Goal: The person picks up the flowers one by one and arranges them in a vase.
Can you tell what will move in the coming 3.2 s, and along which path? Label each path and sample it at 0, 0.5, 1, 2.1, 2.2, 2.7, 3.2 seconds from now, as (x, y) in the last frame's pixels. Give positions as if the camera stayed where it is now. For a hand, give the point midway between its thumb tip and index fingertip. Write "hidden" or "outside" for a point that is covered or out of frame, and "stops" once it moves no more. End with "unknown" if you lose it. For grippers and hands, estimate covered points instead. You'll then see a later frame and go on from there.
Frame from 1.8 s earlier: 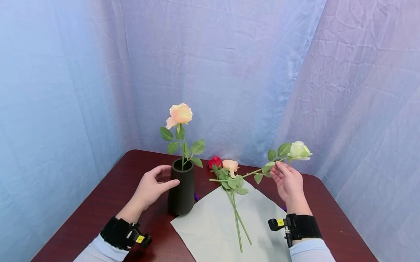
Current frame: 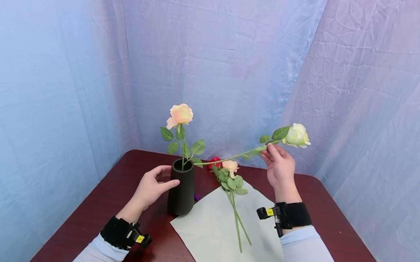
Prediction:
pale green rose: (268, 144) (257, 138) (249, 135) (237, 129) (235, 129) (224, 131) (212, 134)
right hand: (270, 144) (259, 137) (250, 135) (236, 134) (235, 134) (225, 139) (211, 138)

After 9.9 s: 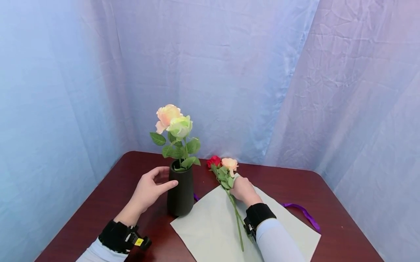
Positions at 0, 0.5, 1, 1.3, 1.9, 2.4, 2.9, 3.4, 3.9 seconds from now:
right hand: (235, 192) (235, 193) (235, 190) (235, 186) (234, 187) (235, 194) (239, 186) (239, 184) (237, 190)

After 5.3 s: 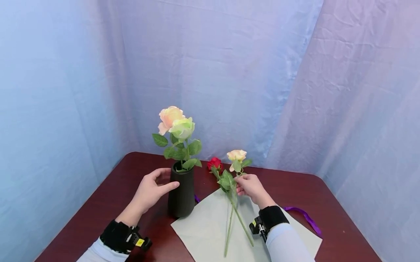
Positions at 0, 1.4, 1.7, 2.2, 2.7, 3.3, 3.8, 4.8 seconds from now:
peach rose: (236, 178) (267, 160) (274, 157) (279, 156) (277, 152) (271, 149) (267, 144) (253, 141)
right hand: (236, 180) (266, 161) (272, 158) (278, 157) (277, 153) (271, 149) (266, 145) (251, 142)

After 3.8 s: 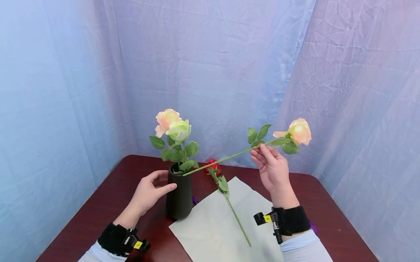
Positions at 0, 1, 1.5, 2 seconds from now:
peach rose: (262, 145) (248, 141) (241, 141) (233, 138)
right hand: (261, 146) (246, 143) (238, 143) (230, 143)

